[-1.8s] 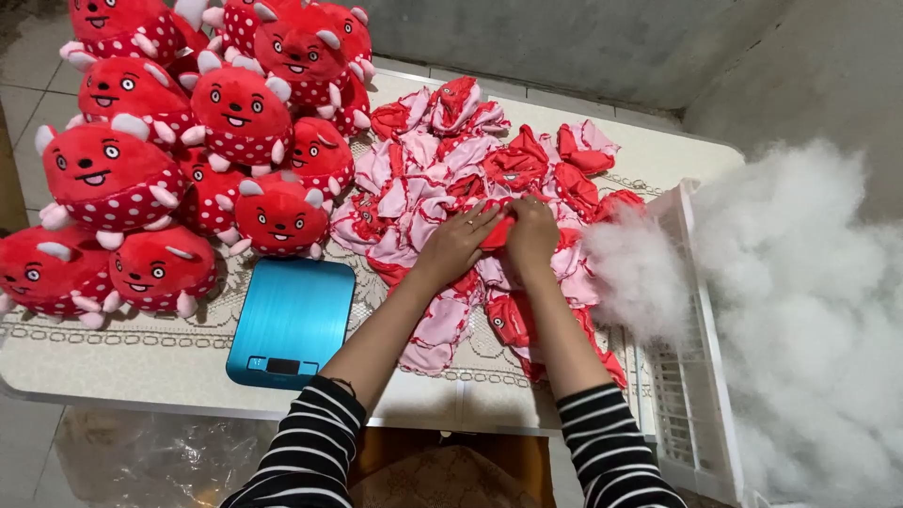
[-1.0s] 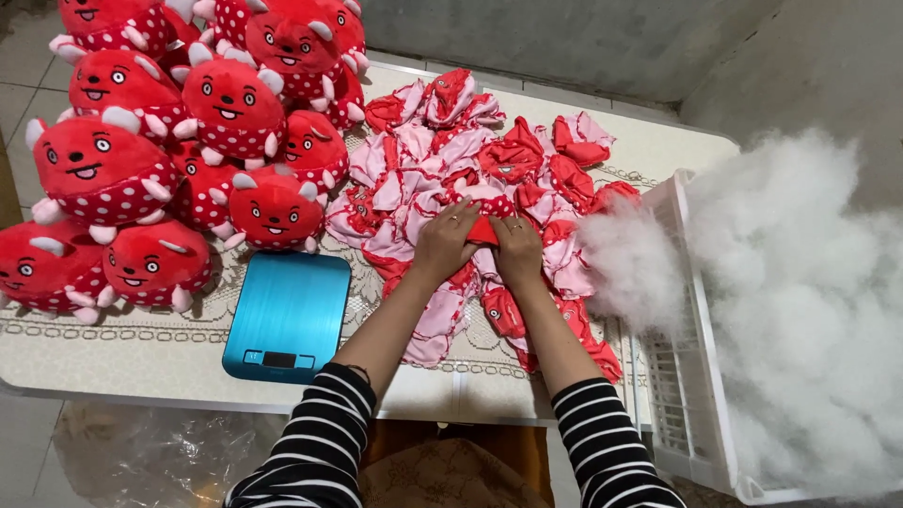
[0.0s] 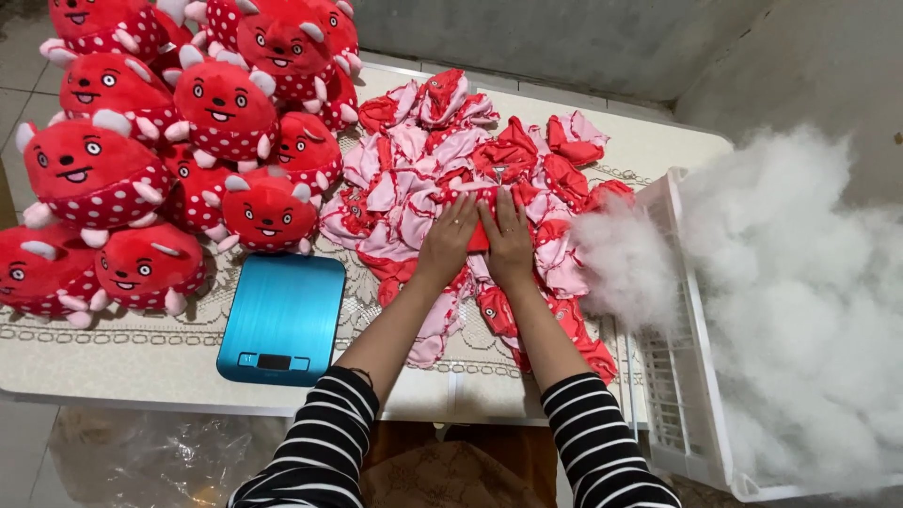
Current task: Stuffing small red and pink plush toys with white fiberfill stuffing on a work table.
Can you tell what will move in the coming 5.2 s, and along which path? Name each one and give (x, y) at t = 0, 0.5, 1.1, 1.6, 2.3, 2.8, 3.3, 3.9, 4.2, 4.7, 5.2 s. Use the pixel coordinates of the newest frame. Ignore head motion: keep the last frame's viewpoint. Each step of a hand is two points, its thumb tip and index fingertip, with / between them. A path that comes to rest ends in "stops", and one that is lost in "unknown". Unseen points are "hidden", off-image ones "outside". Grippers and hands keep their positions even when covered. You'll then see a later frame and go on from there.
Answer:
left hand: (467, 227)/(479, 205) (466, 225)/(479, 217) (478, 229)/(478, 213) (464, 214)/(471, 202) (465, 225)/(475, 209) (463, 225)/(475, 211) (444, 230)/(475, 202) (477, 209)/(485, 181) (482, 207)/(489, 182) (577, 252)/(601, 218) (591, 239)/(599, 231)
right hand: (490, 225)/(479, 197) (484, 226)/(481, 214) (481, 226)/(478, 205) (495, 226)/(480, 209) (490, 224)/(481, 210) (486, 228)/(481, 205) (494, 240)/(478, 214) (485, 210)/(486, 181) (492, 212)/(489, 184) (585, 259)/(637, 218) (601, 259)/(623, 238)

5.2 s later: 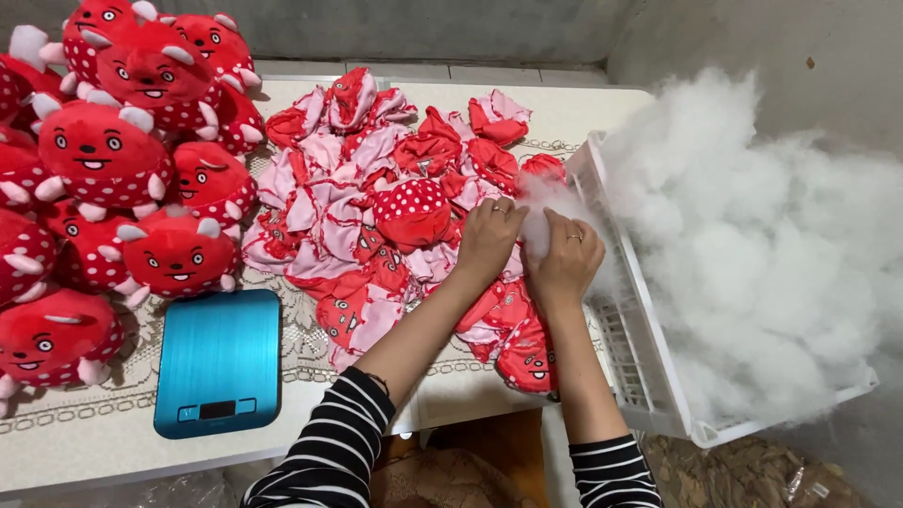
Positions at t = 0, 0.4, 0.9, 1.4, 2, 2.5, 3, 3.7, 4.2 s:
small white fiberfill tuft: hidden hidden (518, 223) (501, 220) (478, 213) (439, 205) (419, 209) (430, 207) (440, 208)
left hand: (517, 220)/(524, 210) (507, 220)/(520, 200) (503, 224)/(512, 213) (488, 213)/(492, 205) (467, 216)/(473, 185) (414, 225)/(408, 181) (404, 233)/(406, 188) (420, 232)/(406, 187) (422, 225)/(403, 182)
right hand: (529, 238)/(545, 213) (537, 255)/(552, 214) (532, 232)/(528, 217) (552, 237)/(553, 225) (474, 227)/(474, 178) (451, 210)/(433, 196) (432, 227)/(421, 196) (421, 217)/(418, 208) (436, 220)/(435, 204)

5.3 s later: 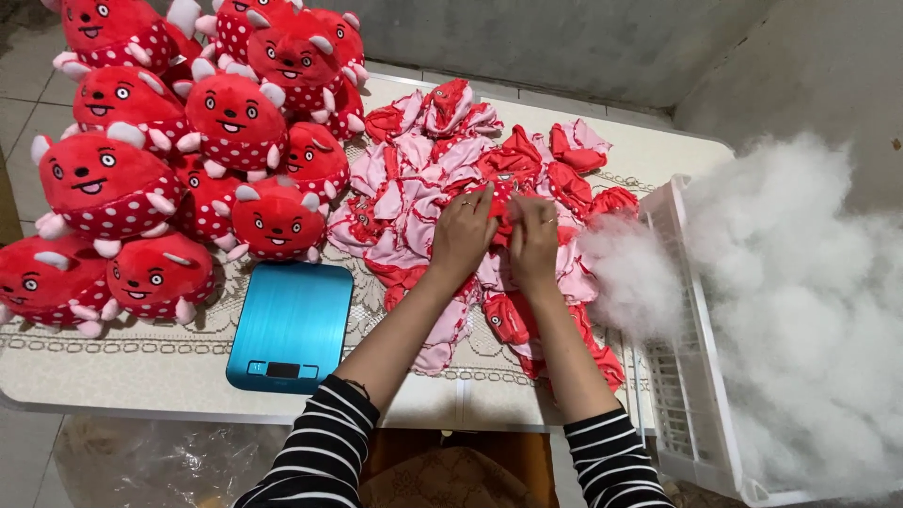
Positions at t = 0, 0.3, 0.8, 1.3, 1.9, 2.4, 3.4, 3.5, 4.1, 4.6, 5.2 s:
red polka-dot plush toy shell: (495, 216) (490, 214) (488, 206) (492, 209) (485, 217) (490, 219) (487, 224) (488, 225) (486, 227) stops
left hand: (493, 215)/(493, 185) (486, 212)/(486, 176) (493, 226)/(498, 193) (492, 222)/(492, 188) (497, 237)/(498, 210) (472, 232)/(487, 197) (469, 231)/(486, 202) (470, 234)/(488, 208) (476, 233)/(492, 218) (474, 235)/(489, 214) (466, 226)/(480, 204)
right hand: (517, 217)/(512, 195) (490, 236)/(493, 219) (497, 194)/(509, 176) (494, 223)/(503, 213) (497, 201)/(486, 199) (497, 225)/(485, 202) (483, 235)/(489, 186) (482, 233)/(487, 187) (504, 232)/(486, 193) (492, 214)/(484, 200) (504, 243)/(490, 205)

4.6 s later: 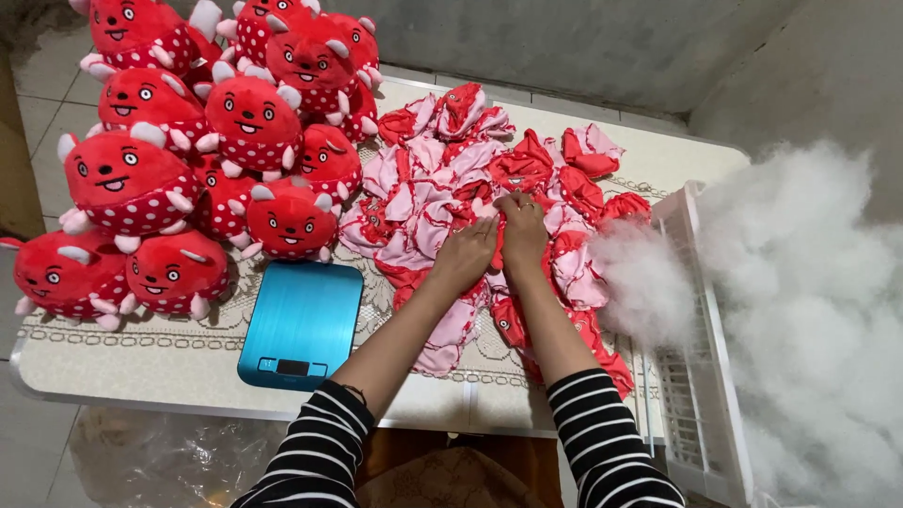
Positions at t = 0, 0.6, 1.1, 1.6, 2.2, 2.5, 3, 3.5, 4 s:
left hand: (484, 239)/(500, 219) (476, 230)/(491, 209) (497, 243)/(509, 217) (479, 233)/(499, 206) (482, 234)/(493, 216) (486, 240)/(485, 221) (484, 240)/(491, 220) (500, 253)/(499, 221) (496, 255)/(501, 232)
right hand: (503, 218)/(495, 205) (514, 247)/(501, 209) (511, 261)/(520, 205) (510, 246)/(509, 203) (495, 244)/(497, 223) (503, 242)/(491, 219) (500, 243)/(502, 210) (498, 241)/(497, 222) (501, 238)/(494, 222)

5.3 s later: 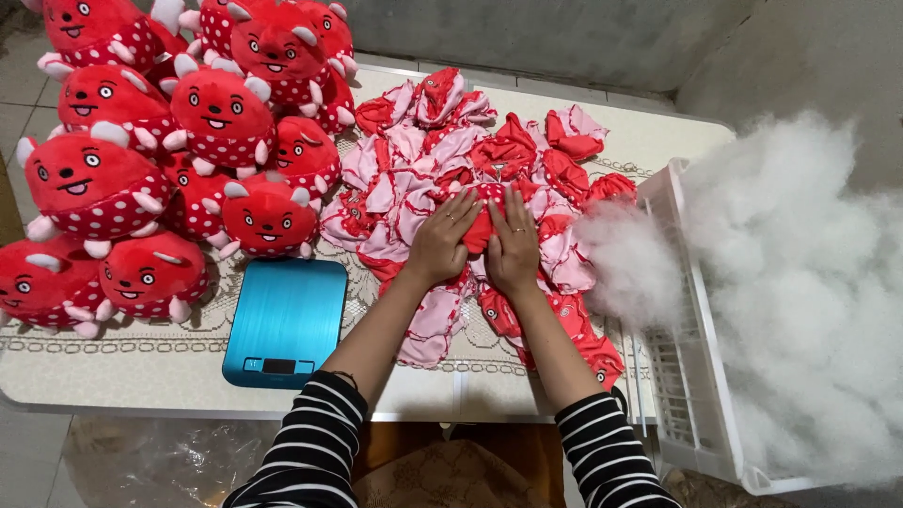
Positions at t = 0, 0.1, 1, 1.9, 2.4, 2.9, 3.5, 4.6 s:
small white fiberfill tuft: hidden hidden hidden (592, 240) (580, 236) (575, 228) (529, 203) hidden
left hand: (461, 241)/(484, 203) (470, 239)/(491, 200) (574, 241)/(596, 201) (582, 251)/(580, 244) (567, 226)/(566, 225) (562, 221)/(560, 218) (500, 220)/(501, 179) (483, 220)/(482, 185)
right hand: (491, 231)/(488, 198) (491, 225)/(491, 194) (578, 250)/(600, 202) (588, 265)/(589, 250) (609, 254)/(607, 250) (573, 250)/(581, 196) (531, 216)/(529, 196) (498, 219)/(497, 181)

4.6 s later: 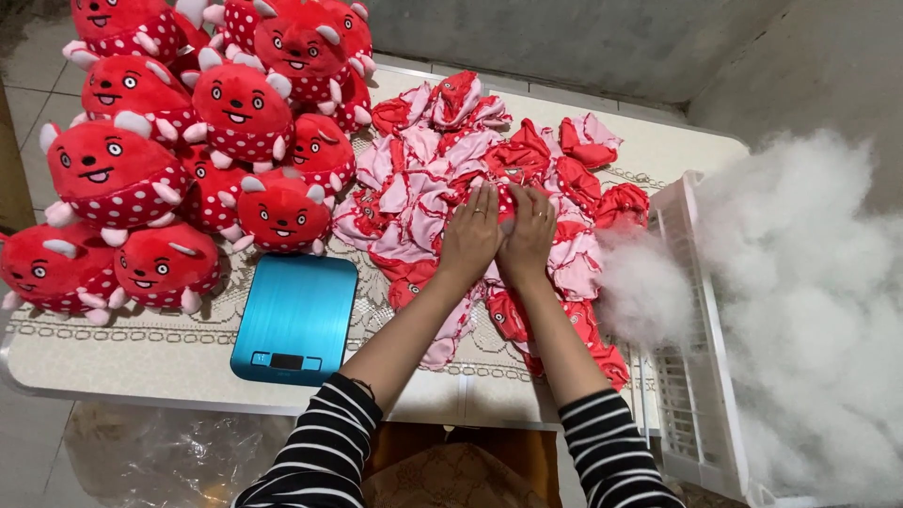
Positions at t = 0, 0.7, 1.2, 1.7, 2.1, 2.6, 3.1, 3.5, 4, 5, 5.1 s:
red polka-dot plush toy shell: (497, 207) (499, 205) (493, 211) (490, 211) (491, 212) (491, 216) stops
left hand: (495, 222)/(496, 187) (501, 220)/(499, 186) (492, 219)/(490, 187) (495, 230)/(498, 202) (479, 228)/(496, 192) (488, 234)/(493, 210) (476, 226)/(488, 195) (480, 236)/(495, 219) (479, 229)/(493, 206) (474, 233)/(488, 211) (473, 240)/(490, 207)
right hand: (511, 222)/(511, 185) (501, 197)/(512, 182) (501, 221)/(499, 190) (497, 205)/(494, 182) (499, 224)/(500, 177) (510, 217)/(499, 181) (482, 233)/(492, 196) (497, 216)/(500, 192) (494, 224)/(500, 190) (509, 223)/(495, 188) (499, 232)/(500, 185)

